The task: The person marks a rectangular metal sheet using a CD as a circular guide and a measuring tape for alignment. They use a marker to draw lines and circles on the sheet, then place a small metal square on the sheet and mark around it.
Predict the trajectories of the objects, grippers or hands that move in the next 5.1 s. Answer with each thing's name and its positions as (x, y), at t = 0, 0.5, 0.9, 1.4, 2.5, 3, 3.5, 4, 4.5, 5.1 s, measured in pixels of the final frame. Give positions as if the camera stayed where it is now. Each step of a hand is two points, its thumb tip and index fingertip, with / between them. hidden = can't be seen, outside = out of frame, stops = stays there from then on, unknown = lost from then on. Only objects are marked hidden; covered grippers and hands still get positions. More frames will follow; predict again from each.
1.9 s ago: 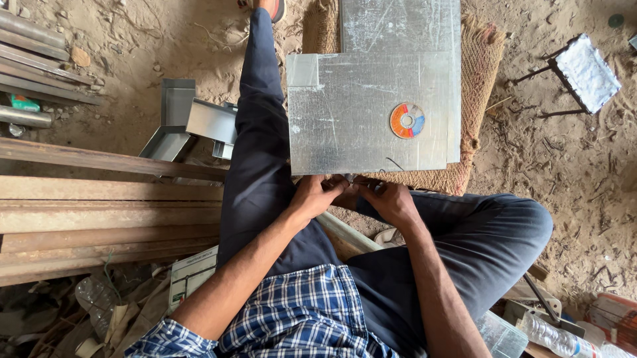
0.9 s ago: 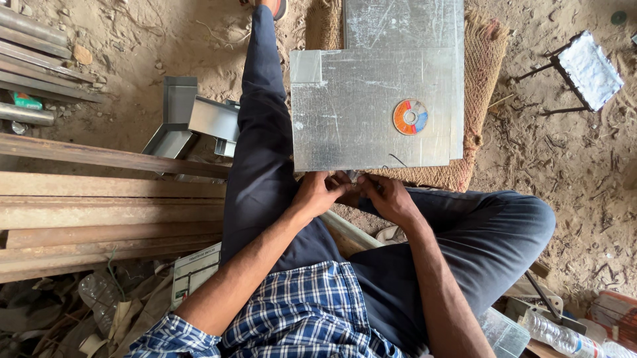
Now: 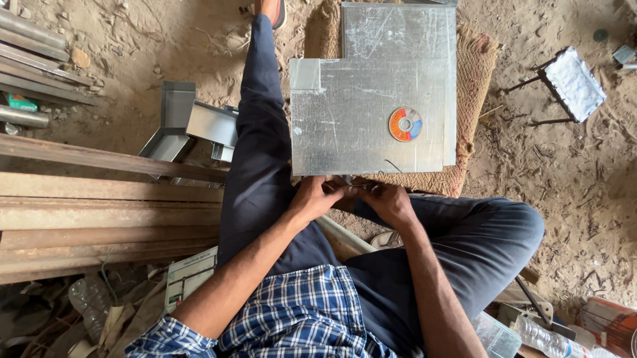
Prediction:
left hand: (350, 191)/(339, 182) (346, 188)/(341, 185) (346, 190)/(341, 188) (347, 189)/(341, 186) (348, 190)/(342, 176) (348, 184)/(335, 166) (347, 187)/(341, 180) (342, 189)/(334, 168) (345, 185)/(340, 177) (346, 188)/(333, 166)
right hand: (358, 193)/(363, 185) (355, 189)/(359, 186) (355, 185)/(355, 198) (356, 181)/(357, 202) (358, 190)/(362, 182) (356, 188)/(363, 188) (357, 179)/(364, 203) (357, 187)/(361, 184) (360, 193)/(361, 184) (356, 189)/(359, 184)

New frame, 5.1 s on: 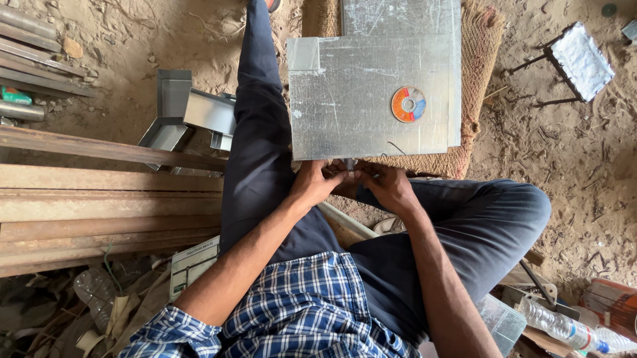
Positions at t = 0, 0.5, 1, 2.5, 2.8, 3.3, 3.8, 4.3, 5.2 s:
left hand: (348, 174)/(334, 152) (347, 176)/(340, 162) (343, 172)/(340, 165) (344, 171)/(334, 153) (345, 177)/(345, 167) (346, 177)/(345, 165) (345, 171)/(337, 155) (345, 170)/(337, 157) (345, 169)/(340, 159)
right hand: (358, 174)/(362, 170) (362, 167)/(359, 180) (376, 163)/(377, 159) (358, 172)/(358, 172) (359, 171)/(357, 178) (363, 164)/(362, 184) (364, 163)/(364, 181) (358, 170)/(362, 169) (360, 172)/(363, 167)

